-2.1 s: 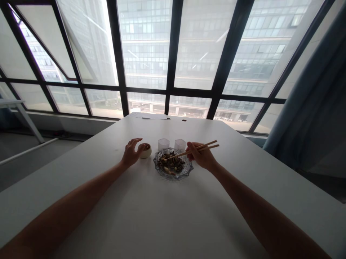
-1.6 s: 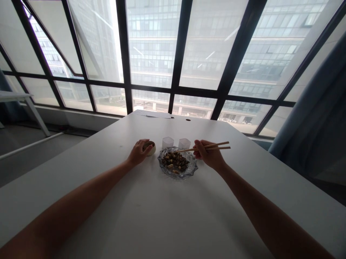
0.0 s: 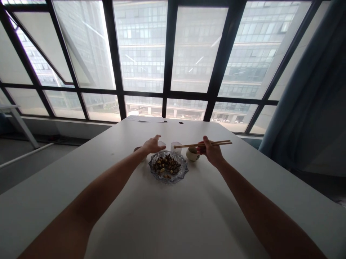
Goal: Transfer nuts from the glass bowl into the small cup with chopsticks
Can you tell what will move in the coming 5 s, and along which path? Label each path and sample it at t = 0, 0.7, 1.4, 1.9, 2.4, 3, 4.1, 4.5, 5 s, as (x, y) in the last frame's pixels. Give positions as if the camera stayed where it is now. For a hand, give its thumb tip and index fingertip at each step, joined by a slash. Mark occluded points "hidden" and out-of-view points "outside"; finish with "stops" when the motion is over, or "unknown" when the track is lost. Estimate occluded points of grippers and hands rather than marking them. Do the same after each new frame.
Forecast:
pair of wooden chopsticks: (203, 145) (212, 142) (214, 142) (206, 144) (196, 150) (199, 144) (186, 151) (195, 146) (202, 145)
left hand: (164, 147)/(160, 137) (178, 149)/(175, 138) (180, 150)/(182, 132) (179, 152)/(179, 140) (157, 151)/(158, 148) (146, 158)/(140, 143) (147, 158)/(141, 145) (147, 154)/(140, 143) (165, 150)/(161, 139)
right hand: (203, 134)/(199, 143) (213, 132)/(208, 141) (214, 133)/(207, 141) (208, 132)/(201, 144) (189, 142)/(189, 153) (200, 132)/(194, 143) (179, 145)/(179, 153) (195, 135)/(192, 145) (203, 134)/(199, 143)

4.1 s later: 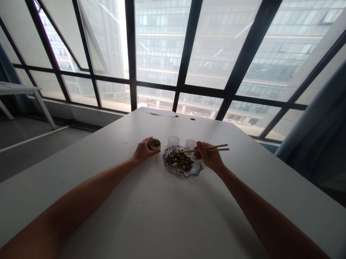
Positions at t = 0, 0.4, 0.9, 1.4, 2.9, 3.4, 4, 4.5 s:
pair of wooden chopsticks: (203, 149) (213, 145) (220, 144) (227, 141) (244, 148) (225, 146) (214, 146) (210, 148)
left hand: (160, 150)/(154, 137) (160, 147)/(153, 135) (177, 145)/(174, 134) (175, 143)/(178, 130) (206, 161)/(207, 146) (186, 140)/(190, 135) (155, 141)/(154, 137) (157, 145)/(153, 137)
right hand: (197, 141)/(195, 150) (215, 133)/(208, 143) (224, 133)/(216, 142) (234, 129)/(224, 140) (252, 136)/(241, 147) (220, 135)/(216, 149) (209, 136)/(203, 147) (204, 140)/(200, 151)

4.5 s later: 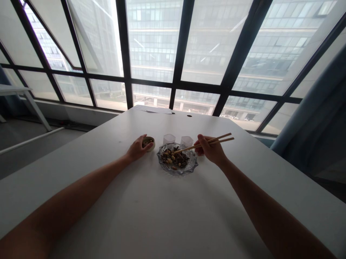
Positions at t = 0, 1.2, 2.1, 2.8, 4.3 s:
pair of wooden chopsticks: (203, 144) (197, 147) (206, 139) (226, 138) (202, 149)
round beige ceramic cup: (149, 144) (149, 143) (149, 143) (156, 143) (156, 143)
left hand: (152, 143)/(148, 135) (152, 143)/(147, 135) (153, 146)/(147, 135) (187, 144)/(189, 127) (156, 141)/(153, 135)
right hand: (197, 136)/(194, 147) (189, 140)/(190, 151) (206, 129)/(201, 138) (227, 128)/(221, 137) (190, 146)/(203, 155)

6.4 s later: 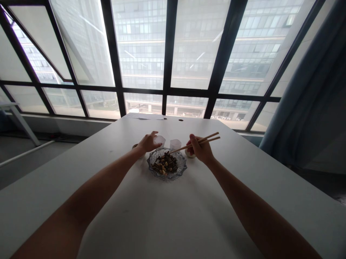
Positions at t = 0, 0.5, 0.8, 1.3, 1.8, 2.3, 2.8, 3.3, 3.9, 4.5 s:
pair of wooden chopsticks: (195, 143) (187, 147) (190, 146) (192, 143) (183, 152) (198, 139) (231, 135) (224, 139) (211, 139) (193, 145)
left hand: (161, 144)/(159, 132) (156, 145)/(151, 137) (146, 153)/(140, 142) (145, 156)/(140, 142) (144, 154)/(138, 141) (154, 148)/(149, 137) (193, 157)/(193, 141) (191, 158)/(192, 145) (175, 147)/(177, 138) (143, 148)/(140, 142)
right hand: (191, 134)/(188, 145) (180, 141)/(182, 149) (184, 138)/(184, 147) (188, 136)/(187, 146) (172, 152)/(182, 158) (194, 130)/(193, 140) (231, 124)/(224, 135) (218, 130)/(215, 140) (206, 127)/(204, 141) (185, 137)/(185, 148)

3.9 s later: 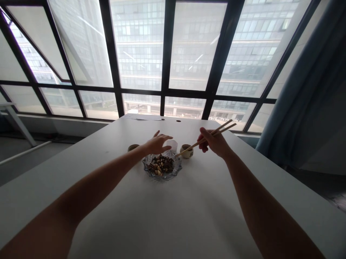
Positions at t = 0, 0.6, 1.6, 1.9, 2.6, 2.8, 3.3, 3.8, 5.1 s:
pair of wooden chopsticks: (205, 140) (188, 146) (178, 141) (161, 141) (175, 152) (188, 147) (223, 142) (229, 142) (188, 154)
left hand: (171, 148)/(173, 139) (139, 148)/(136, 143) (142, 157)/(137, 143) (143, 158)/(138, 144) (143, 157)/(138, 144) (143, 154)/(138, 142) (184, 153)/(182, 140) (189, 160)/(192, 141) (145, 154)/(143, 145)
right hand: (200, 128)/(198, 141) (179, 138)/(180, 148) (174, 132)/(172, 141) (156, 132)/(157, 141) (169, 145)/(170, 153) (186, 137)/(184, 147) (224, 130)/(219, 140) (232, 130)/(226, 141) (181, 148)/(182, 157)

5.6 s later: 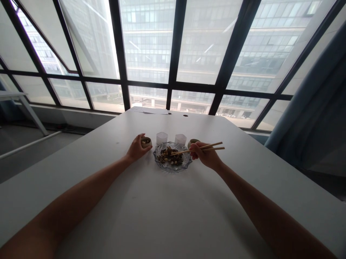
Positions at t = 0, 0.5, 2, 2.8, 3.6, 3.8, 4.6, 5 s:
pair of wooden chopsticks: (197, 150) (206, 144) (206, 142) (197, 141) (198, 147) (198, 148) (217, 140) (233, 141)
left hand: (151, 146)/(146, 135) (152, 145)/(145, 134) (149, 148)/(145, 137) (149, 148)/(144, 137) (147, 144)/(141, 133) (153, 142)/(149, 130) (162, 141)/(158, 129) (192, 148)/(191, 133)
right hand: (192, 144)/(191, 152) (205, 133)/(201, 144) (208, 131)/(199, 141) (195, 130)/(190, 141) (196, 138)/(193, 147) (195, 138)/(192, 148) (223, 127)/(213, 138) (240, 130)/(232, 139)

